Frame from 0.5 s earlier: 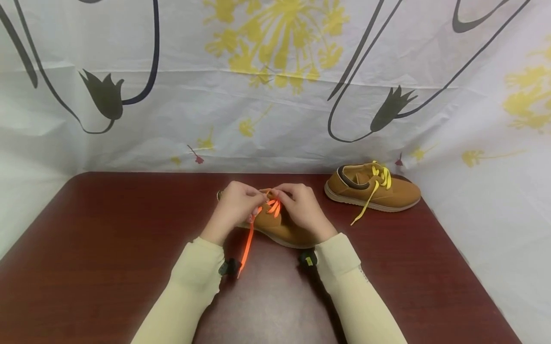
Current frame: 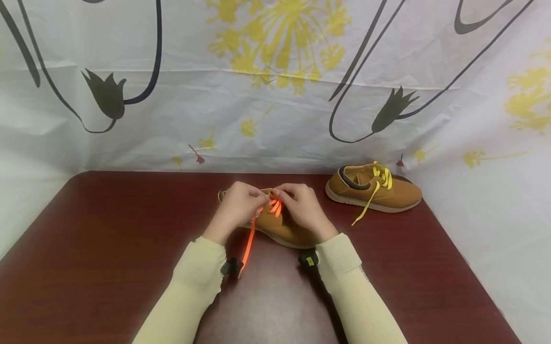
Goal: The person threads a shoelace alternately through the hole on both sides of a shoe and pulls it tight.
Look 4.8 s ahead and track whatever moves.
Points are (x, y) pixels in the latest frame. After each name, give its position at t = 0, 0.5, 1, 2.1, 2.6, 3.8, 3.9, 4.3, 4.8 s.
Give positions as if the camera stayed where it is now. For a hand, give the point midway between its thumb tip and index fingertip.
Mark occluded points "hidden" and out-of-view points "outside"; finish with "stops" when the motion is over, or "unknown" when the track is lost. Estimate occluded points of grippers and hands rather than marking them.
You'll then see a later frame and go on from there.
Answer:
orange shoelace: (262, 206) (262, 206) (262, 206) (272, 207) (269, 203) stops
left hand: (272, 202) (273, 203) (272, 204) (274, 201) (268, 187) (253, 189) stops
right hand: (278, 192) (277, 192) (277, 192) (277, 192) (280, 188) (313, 159) (322, 156) (321, 158) (302, 181)

